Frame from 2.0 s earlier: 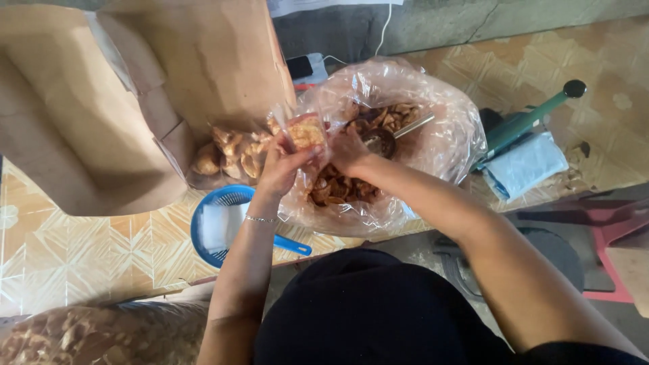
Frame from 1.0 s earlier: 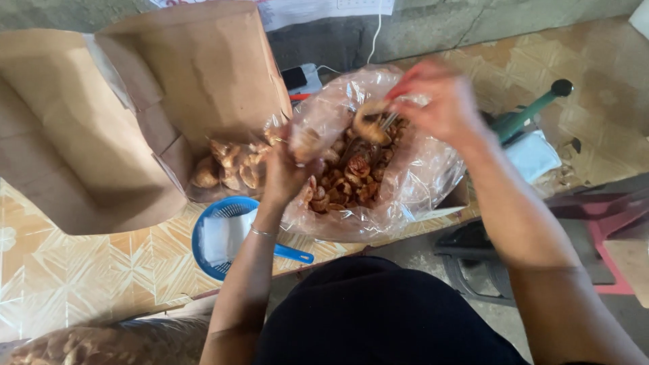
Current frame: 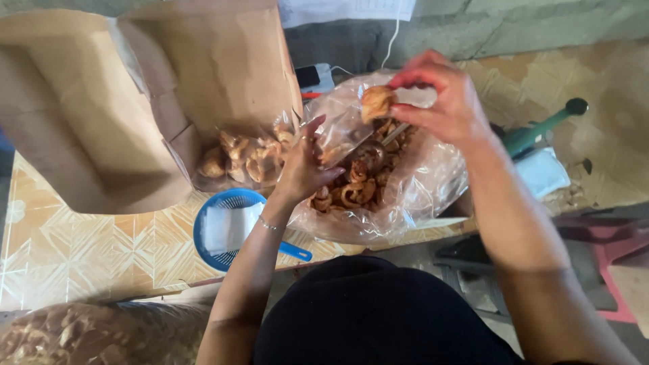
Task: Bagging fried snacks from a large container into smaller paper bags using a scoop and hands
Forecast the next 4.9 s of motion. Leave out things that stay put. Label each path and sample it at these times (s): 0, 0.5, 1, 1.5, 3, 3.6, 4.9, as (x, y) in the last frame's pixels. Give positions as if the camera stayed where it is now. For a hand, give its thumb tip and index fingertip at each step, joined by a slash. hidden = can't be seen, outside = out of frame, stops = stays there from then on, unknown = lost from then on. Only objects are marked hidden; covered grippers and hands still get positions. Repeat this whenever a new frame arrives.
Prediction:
metal scoop: (372, 154) (372, 154) (372, 154) (372, 154) (359, 172) (360, 173) (455, 80)
small clear plastic bag: (338, 140) (360, 158) (340, 166) (209, 139) hidden hidden hidden
small clear plastic bag: hidden hidden hidden hidden (231, 222) (222, 222) (376, 153)
left hand: (343, 174)/(322, 119) (365, 193)/(360, 142) (350, 179)/(348, 156) (223, 121)/(213, 109) (223, 234)/(194, 221) (187, 220)/(184, 218) (390, 144)/(395, 138)
right hand: (386, 120)/(392, 90) (380, 151)/(375, 141) (360, 168)/(352, 153) (327, 147)/(323, 137) (370, 156)/(369, 157) (375, 175)/(367, 168) (476, 78)/(463, 61)

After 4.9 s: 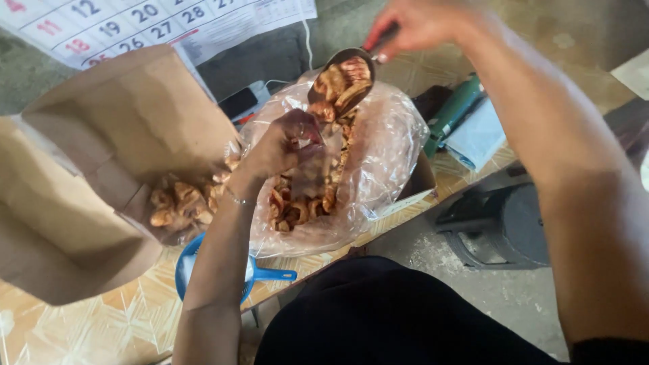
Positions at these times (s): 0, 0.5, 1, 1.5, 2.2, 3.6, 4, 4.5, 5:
metal scoop: (347, 77) (335, 98) (324, 94) (321, 158) stops
small clear plastic bag: (312, 162) (321, 162) (319, 162) (304, 162) (317, 147) (310, 151) (332, 155) (337, 147) (302, 166)
left hand: (320, 151)/(322, 144) (322, 147)/(322, 138) (316, 147)/(316, 137) (308, 142)/(304, 133) (322, 174)/(312, 137) (325, 189)/(302, 129) (337, 197)/(328, 157) (355, 194)/(336, 150) (314, 174)/(312, 164)
right hand: (381, 60)/(366, 47) (352, 64)/(343, 65) (346, 60)/(337, 61) (313, 148)/(307, 129) (319, 142)/(308, 132) (351, 175)/(351, 169) (372, 103)/(364, 95) (350, 127)/(345, 104) (322, 116)/(318, 91)

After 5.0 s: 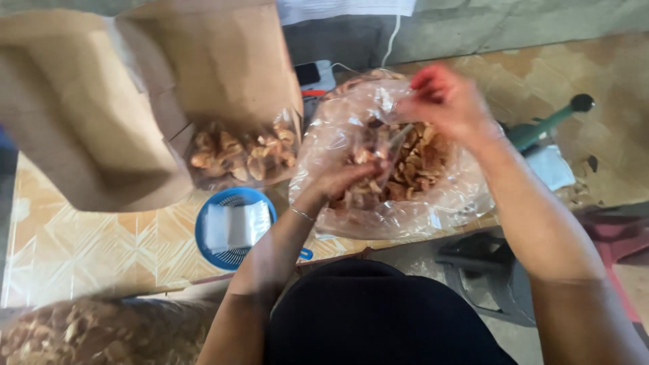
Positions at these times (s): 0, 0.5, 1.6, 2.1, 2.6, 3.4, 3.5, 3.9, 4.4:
metal scoop: (385, 150) (366, 165) (413, 144) (394, 139) (371, 148) (364, 161) (356, 165) (351, 168) (386, 134)
small clear plastic bag: (373, 152) (255, 127) (286, 122) stops
small clear plastic bag: hidden hidden (237, 221) (237, 221) (234, 220) (232, 222) (231, 221) (238, 172) (334, 159)
left hand: (379, 164)/(376, 154) (267, 120)/(267, 102) (220, 221)/(184, 215) (214, 218)/(190, 220) (196, 216)/(191, 210) (194, 204)/(187, 201) (193, 197)/(193, 196) (231, 160)/(219, 160) (331, 148)/(323, 146)
right hand: (406, 111)/(410, 86) (398, 165)/(391, 154) (427, 138)/(429, 137) (417, 142)/(409, 139) (390, 142)/(384, 135) (382, 153)/(378, 145) (372, 160)/(365, 152) (370, 163)/(363, 155) (418, 137)/(411, 127)

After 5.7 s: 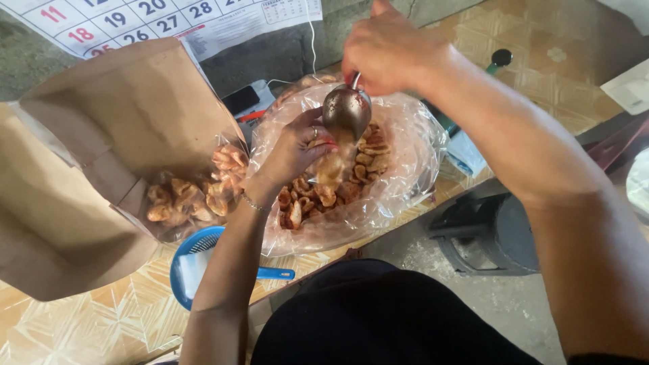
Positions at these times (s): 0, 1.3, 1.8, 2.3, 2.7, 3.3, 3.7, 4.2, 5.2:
metal scoop: (347, 109) hidden (368, 146) (368, 146) (368, 146) (357, 149) (347, 143) (332, 153) (340, 149)
small clear plastic bag: (331, 164) (158, 253) (152, 273) (202, 175) stops
small clear plastic bag: hidden hidden hidden (208, 275) (210, 272) (202, 269) (201, 223) (317, 165) (265, 184)
left hand: (335, 149)/(333, 142) (206, 269)/(164, 231) (174, 278)/(176, 264) (192, 284)/(162, 291) (189, 281)/(184, 286) (171, 284)/(172, 282) (188, 228)/(181, 230) (309, 153)/(299, 156) (276, 157)/(262, 152)
right hand: (361, 90)/(354, 88) (107, 265)/(136, 231) (153, 280)/(155, 274) (220, 185)/(216, 181) (203, 217)/(182, 202) (383, 129)/(383, 132) (373, 135)/(360, 130) (339, 146)/(335, 143) (367, 144)/(362, 138)

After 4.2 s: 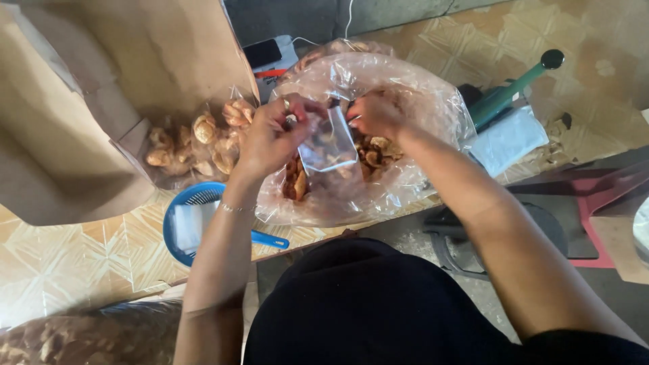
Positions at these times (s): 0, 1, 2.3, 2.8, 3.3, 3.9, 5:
metal scoop: (343, 130) (351, 127) (382, 90) (371, 96) (344, 144) stops
small clear plastic bag: (327, 140) (267, 150) (344, 153) (349, 149) (335, 133) (285, 132) (277, 158)
left hand: (320, 126)/(309, 126) (284, 123)/(270, 115) (347, 132)/(350, 122) (359, 131)/(357, 123) (325, 126)/(320, 116) (303, 164)/(277, 130) (308, 210)/(283, 155)
right hand: (351, 124)/(347, 120) (382, 127)/(378, 119) (427, 78)/(418, 66) (393, 74)/(384, 63) (359, 122)/(353, 101) (311, 75)/(315, 72) (275, 141)/(267, 119)

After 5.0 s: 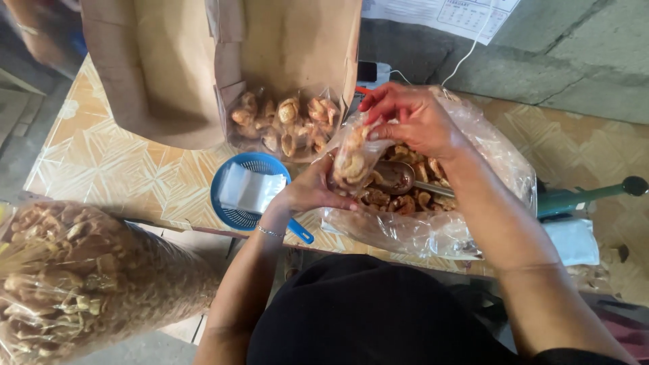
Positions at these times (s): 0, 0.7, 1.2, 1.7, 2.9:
small clear plastic bag: (355, 157) (351, 141) (354, 152) (377, 155) (247, 119)
small clear plastic bag: (250, 190) (250, 190) (250, 190) (250, 190) (237, 181)
left hand: (357, 215)/(356, 159) (349, 158)/(347, 150) (351, 193)/(364, 131) (360, 196)/(375, 142) (230, 186)/(220, 181)
right hand: (366, 142)/(370, 120) (376, 171)/(382, 170) (388, 178)/(388, 173) (404, 121)/(399, 123) (263, 134)/(249, 121)

